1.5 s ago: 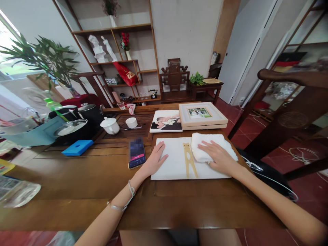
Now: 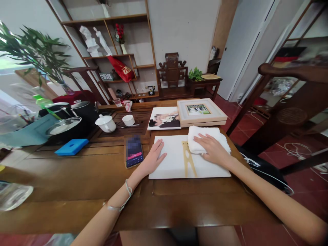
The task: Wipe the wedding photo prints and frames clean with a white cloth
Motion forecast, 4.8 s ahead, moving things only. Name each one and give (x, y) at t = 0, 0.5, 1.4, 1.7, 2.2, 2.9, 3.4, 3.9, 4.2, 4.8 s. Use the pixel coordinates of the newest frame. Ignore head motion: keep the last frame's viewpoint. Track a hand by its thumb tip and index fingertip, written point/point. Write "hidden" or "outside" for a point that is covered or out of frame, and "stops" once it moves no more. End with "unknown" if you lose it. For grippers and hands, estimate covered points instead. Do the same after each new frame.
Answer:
white cloth: (207, 140) (216, 169) (208, 151) (193, 145) (185, 149) (183, 153) (174, 138) (204, 165) (203, 139) (207, 147)
right hand: (205, 152)/(193, 139) (228, 184)/(203, 169) (206, 155)/(197, 141) (191, 159)/(179, 146) (185, 163)/(178, 153) (178, 154)/(177, 152) (170, 142)/(167, 141) (206, 179)/(192, 167) (199, 149)/(192, 141) (205, 159)/(195, 150)

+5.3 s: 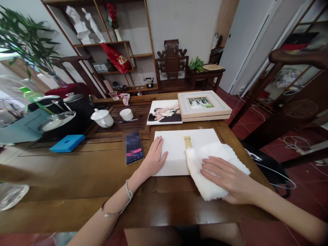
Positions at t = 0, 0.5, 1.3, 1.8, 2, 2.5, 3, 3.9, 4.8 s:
white cloth: (215, 169) (210, 136) (210, 136) (215, 149) (203, 137) (214, 169) (218, 164) (195, 134) (192, 140)
right hand: (221, 187)/(200, 174) (202, 148)/(195, 134) (207, 150)/(195, 136) (217, 158)/(201, 142) (196, 149)/(187, 136) (223, 189)/(195, 172) (214, 182)/(196, 163) (192, 139)/(182, 134) (188, 146)/(180, 138)

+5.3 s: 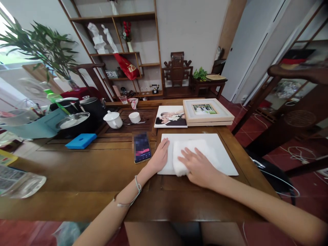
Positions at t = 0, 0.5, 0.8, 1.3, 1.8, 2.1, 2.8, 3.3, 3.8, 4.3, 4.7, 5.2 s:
white cloth: (192, 156) (187, 179) (189, 148) (184, 135) (193, 172) (189, 140) (209, 149) (225, 173) (206, 147) (222, 159) (218, 145) (221, 152)
right hand: (191, 179)/(178, 165) (173, 198)/(165, 177) (189, 152)/(183, 148) (180, 142)/(173, 139) (189, 194)/(175, 177) (185, 151)/(177, 141) (210, 162)/(195, 151) (223, 191)/(200, 178) (203, 162)/(187, 149) (227, 172)/(203, 159) (216, 158)/(199, 145) (222, 160)/(205, 146)

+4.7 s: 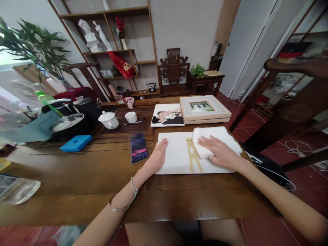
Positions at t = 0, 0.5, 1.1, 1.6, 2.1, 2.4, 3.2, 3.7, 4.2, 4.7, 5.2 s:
white cloth: (214, 142) (217, 149) (226, 169) (212, 138) (214, 146) (208, 139) (192, 138) (213, 140) (170, 136) (183, 152) (188, 140)
right hand: (213, 156)/(196, 143) (219, 157)/(202, 144) (238, 185)/(205, 169) (215, 146)/(198, 134) (220, 158)/(198, 145) (208, 152)/(192, 137) (186, 141)/(182, 132) (206, 138)/(202, 134) (162, 136)/(163, 134) (174, 168)/(169, 149) (179, 154)/(175, 138)

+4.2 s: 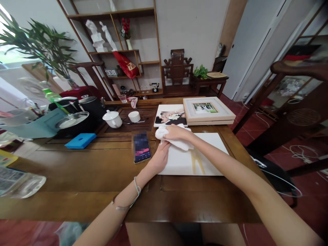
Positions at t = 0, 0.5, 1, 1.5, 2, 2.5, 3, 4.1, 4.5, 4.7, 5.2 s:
white cloth: (173, 137) (186, 154) (191, 142) (197, 147) (201, 175) (207, 140) (223, 154) (214, 137) (226, 163) (232, 176) (217, 141)
right hand: (165, 137)/(167, 135) (177, 169)/(172, 150) (182, 155)/(178, 139) (203, 160)/(185, 148) (207, 196)/(183, 174) (205, 153)/(193, 138) (233, 166)/(210, 151) (200, 143)/(197, 130) (217, 183)/(206, 161) (221, 195)/(209, 169) (202, 150)/(200, 136)

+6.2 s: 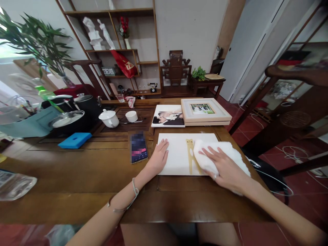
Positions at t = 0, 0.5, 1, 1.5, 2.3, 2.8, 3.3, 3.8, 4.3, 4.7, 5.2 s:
white cloth: (220, 160) (213, 143) (238, 186) (191, 142) (181, 171) (179, 143) (210, 141) (219, 158) (214, 148) (215, 150) (216, 155)
left hand: (168, 151)/(171, 143) (167, 151)/(171, 143) (168, 151)/(171, 143) (167, 151)/(171, 143) (163, 145)/(168, 140) (168, 152)/(171, 145) stops
right hand: (204, 170)/(198, 152) (199, 141)/(196, 135) (218, 166)/(219, 169) (178, 156)/(177, 142) (164, 192)/(160, 166) (165, 137)/(170, 140) (205, 141)/(198, 133) (222, 170)/(203, 156) (218, 166)/(200, 148) (219, 164)/(201, 148) (218, 173)/(199, 153)

